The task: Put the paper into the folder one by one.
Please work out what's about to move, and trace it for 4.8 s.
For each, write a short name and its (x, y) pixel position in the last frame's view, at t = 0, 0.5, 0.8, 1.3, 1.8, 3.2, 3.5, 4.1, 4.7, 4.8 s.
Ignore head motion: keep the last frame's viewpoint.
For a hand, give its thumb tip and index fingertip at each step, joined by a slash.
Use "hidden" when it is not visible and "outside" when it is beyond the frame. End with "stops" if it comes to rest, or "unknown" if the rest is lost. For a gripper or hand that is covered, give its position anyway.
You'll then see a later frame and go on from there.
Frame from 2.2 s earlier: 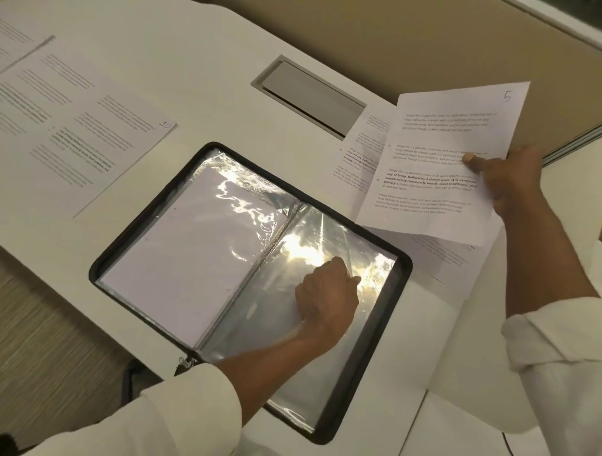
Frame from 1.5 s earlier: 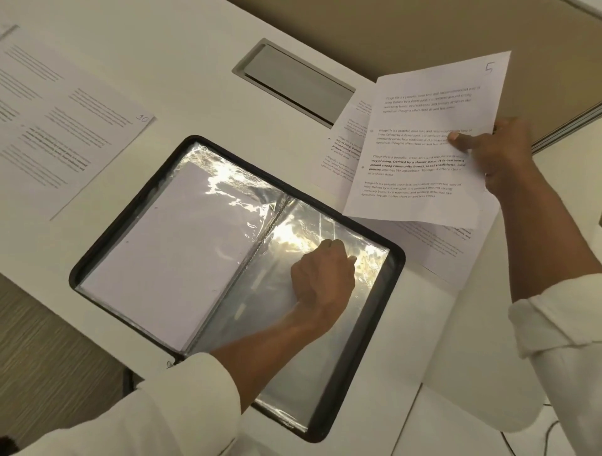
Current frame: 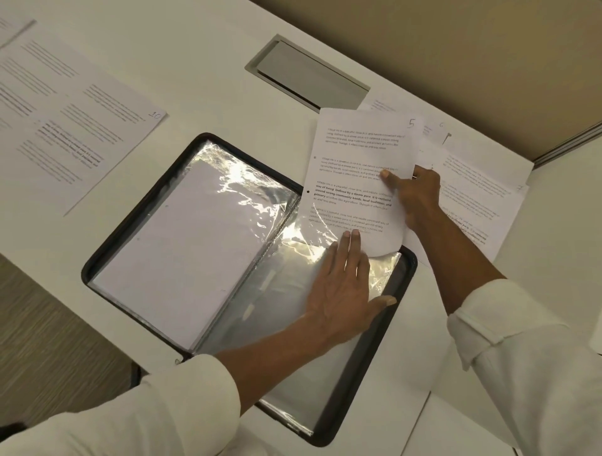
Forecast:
printed sheet numbered 5: (358, 181) (357, 167) (354, 165) (363, 172) (362, 164) (367, 163) (370, 164) (375, 158) stops
left hand: (391, 291)/(356, 249) (393, 327)/(371, 264) (391, 335)/(374, 271) (395, 336)/(376, 273) (394, 337)/(377, 274) (323, 155)/(319, 145) (327, 153)/(324, 145) (326, 143)/(324, 137) (327, 140)/(327, 134) (327, 140)/(327, 133)
right hand: (380, 172)/(390, 168) (380, 158)/(389, 153) (376, 155)/(385, 148) (387, 172)/(396, 168) (387, 158)/(397, 154) (395, 191)/(410, 184) (388, 234)/(403, 221) (390, 228)/(406, 220) (382, 243)/(393, 223) (385, 242)/(393, 225)

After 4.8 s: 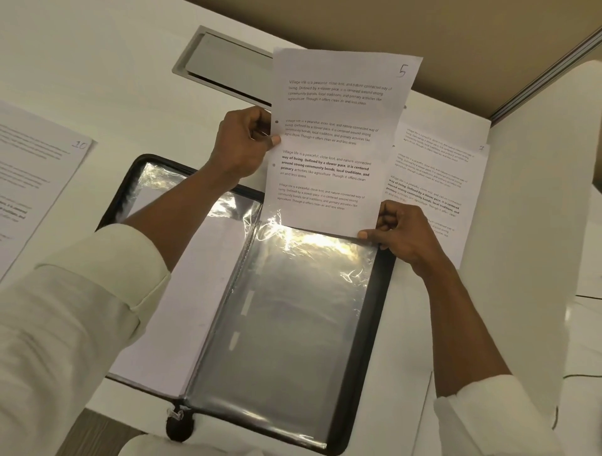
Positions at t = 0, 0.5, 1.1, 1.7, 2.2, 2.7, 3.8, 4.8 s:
printed sheet numbered 5: (334, 147) (335, 152) (327, 184) (320, 215) (312, 232) (302, 254) (293, 283) (291, 313)
left hand: (278, 139)/(277, 132) (282, 142)/(281, 134) (286, 172)/(285, 162) (287, 175)/(279, 162) (290, 170)/(274, 159) (275, 196)/(269, 179) (274, 388)/(236, 312) (261, 406)/(220, 338)
right hand: (360, 235)/(365, 216) (361, 228)/(363, 226) (371, 211)/(379, 205) (370, 223)/(379, 216) (367, 218)/(373, 210) (363, 192)/(372, 179) (292, 235)/(296, 198) (285, 239)/(292, 228)

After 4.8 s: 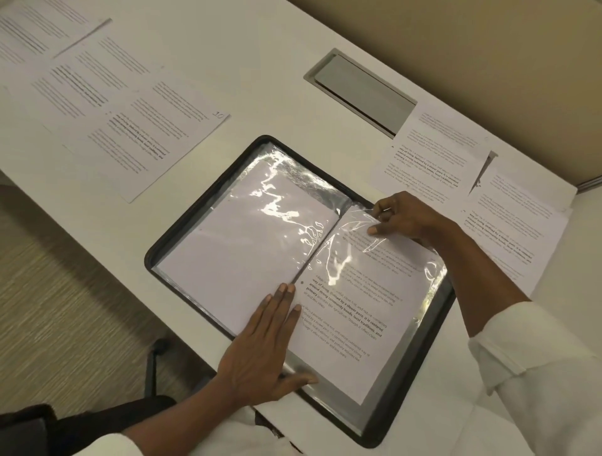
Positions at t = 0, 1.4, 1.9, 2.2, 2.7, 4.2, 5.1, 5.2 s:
printed sheet numbered 5: (356, 303) (350, 320) (351, 327) (358, 324) (364, 296) (250, 247) stops
clear plastic folder sleeve: (350, 312) (350, 312) (353, 315) (358, 314) (361, 287) (256, 239) stops
left hand: (317, 373)/(295, 301) (318, 375)/(298, 302) (319, 376)/(300, 303) (332, 367)/(305, 303) (407, 338)/(356, 307) (348, 165)/(332, 167) (417, 146)/(402, 145) (405, 150)/(396, 148)
right hand: (369, 236)/(376, 228) (368, 247)/(381, 233) (405, 264)/(427, 248) (395, 300)/(424, 288) (325, 375)/(348, 312) (411, 192)/(420, 187) (443, 174)/(469, 181) (444, 174)/(470, 182)

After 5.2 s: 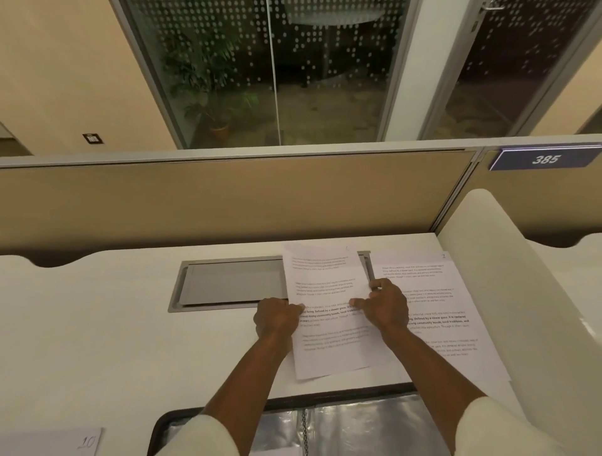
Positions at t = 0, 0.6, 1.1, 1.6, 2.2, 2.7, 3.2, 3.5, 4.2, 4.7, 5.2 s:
printed sheet numbered 6: (333, 308) (329, 419) outside outside outside (422, 317) (398, 288) (383, 294) (374, 283) (390, 293) (381, 302)
left hand: (305, 311)/(297, 315) (284, 444)/(278, 431) outside outside outside (423, 449)/(375, 451) (448, 449)/(400, 432) outside outside/(419, 453) outside/(418, 451) outside/(420, 450)
right hand: (349, 301)/(371, 289) (360, 410)/(369, 386) outside outside outside/(444, 432) (443, 289)/(441, 274) (419, 267)/(410, 249) (404, 269)/(395, 252) (389, 258)/(389, 246) (396, 266)/(379, 253) (372, 270)/(357, 263)

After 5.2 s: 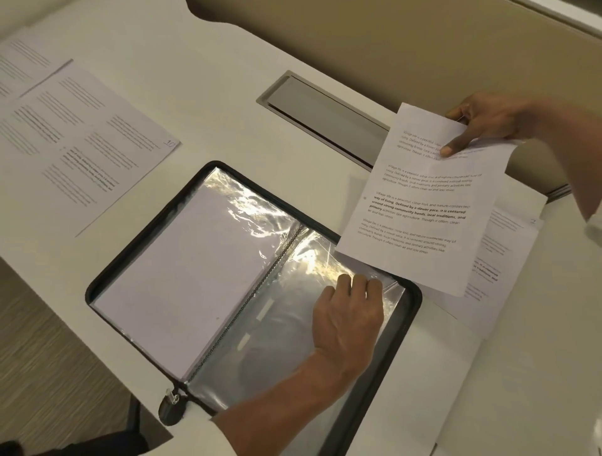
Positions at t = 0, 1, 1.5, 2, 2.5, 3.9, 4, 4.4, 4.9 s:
printed sheet numbered 6: (428, 199) (418, 197) (388, 209) (374, 221) (374, 224) (366, 208) (366, 208) (368, 214) (369, 215)
left hand: (345, 294)/(365, 295) (354, 293)/(366, 298) (382, 308)/(372, 316) (336, 281)/(307, 243) (333, 290)/(311, 246) (340, 181)/(322, 175) (341, 185)/(324, 181) (340, 198)/(323, 183) (344, 199)/(331, 173)
right hand: (446, 159)/(437, 147) (429, 158)/(421, 149) (395, 170)/(398, 157) (381, 180)/(388, 169) (420, 191)/(426, 195) (406, 225)/(403, 225) (405, 225)/(404, 226) (391, 245)/(395, 244) (386, 254)/(397, 244)

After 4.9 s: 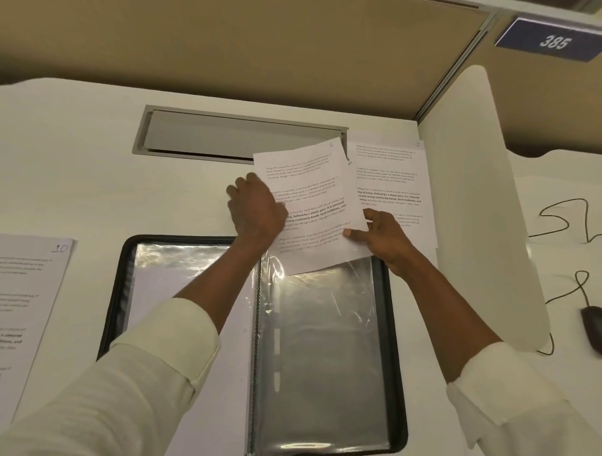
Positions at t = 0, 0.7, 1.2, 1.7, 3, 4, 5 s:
printed sheet numbered 6: (310, 207) (304, 194) (301, 175) (297, 195) (315, 153) (320, 159) (305, 187)
left hand: (281, 205)/(256, 188) (359, 270)/(346, 258) (377, 289)/(370, 275) (372, 290)/(363, 275) (369, 261)/(365, 251) (382, 289)/(375, 270) (368, 276)/(368, 269)
right hand: (342, 231)/(344, 218) (337, 202)/(336, 195) (339, 185)/(337, 181) (329, 197)/(352, 200) (352, 165)/(356, 155) (361, 167)/(362, 155) (336, 192)/(344, 180)

